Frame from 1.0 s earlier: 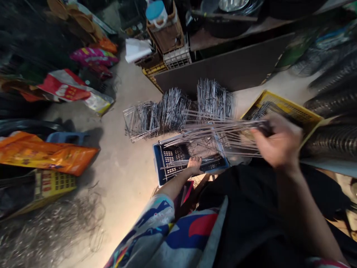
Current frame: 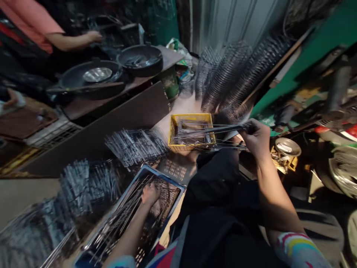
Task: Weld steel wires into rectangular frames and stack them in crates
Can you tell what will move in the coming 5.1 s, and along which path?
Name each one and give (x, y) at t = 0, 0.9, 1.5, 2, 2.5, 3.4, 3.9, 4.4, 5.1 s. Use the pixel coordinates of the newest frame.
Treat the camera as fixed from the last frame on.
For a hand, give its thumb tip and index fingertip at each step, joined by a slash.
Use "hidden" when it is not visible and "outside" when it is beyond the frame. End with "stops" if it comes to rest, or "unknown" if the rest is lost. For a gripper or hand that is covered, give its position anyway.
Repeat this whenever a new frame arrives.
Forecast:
bunch of rectangular steel wire frames: (215, 136) (242, 131) (214, 177) (213, 187) (207, 186) (213, 186) (228, 181) stops
single rectangular steel wire frame: hidden hidden hidden hidden hidden hidden (233, 176) (230, 164) (302, 170)
left hand: (158, 189)/(154, 184) (182, 179)/(181, 178) (196, 162)/(200, 164) unknown
right hand: (239, 128)/(242, 131) (291, 127)/(293, 133) (204, 183)/(202, 178) (207, 203)/(203, 189) (240, 190)/(234, 187) (239, 177)/(237, 180) (300, 183)/(295, 180) outside outside

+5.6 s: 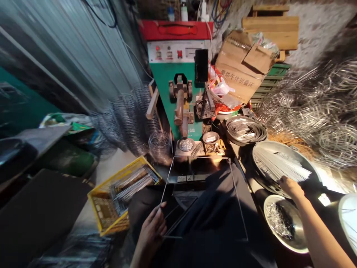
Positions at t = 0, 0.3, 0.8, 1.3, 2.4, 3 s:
single rectangular steel wire frame: (202, 197) (203, 199) (200, 202) (186, 185) (189, 185) (189, 181)
straight steel wire rod: hidden hidden hidden (244, 174) (186, 190) (190, 188)
left hand: (164, 209)/(166, 204) (169, 237)/(166, 211) (157, 240)/(161, 219) (155, 228)/(149, 212) (161, 226)/(157, 209) unknown
right hand: (278, 182)/(282, 184) (281, 189)/(280, 187) (272, 186)/(270, 180) (247, 200)/(245, 178) (196, 220)/(186, 200) (201, 217)/(189, 198)

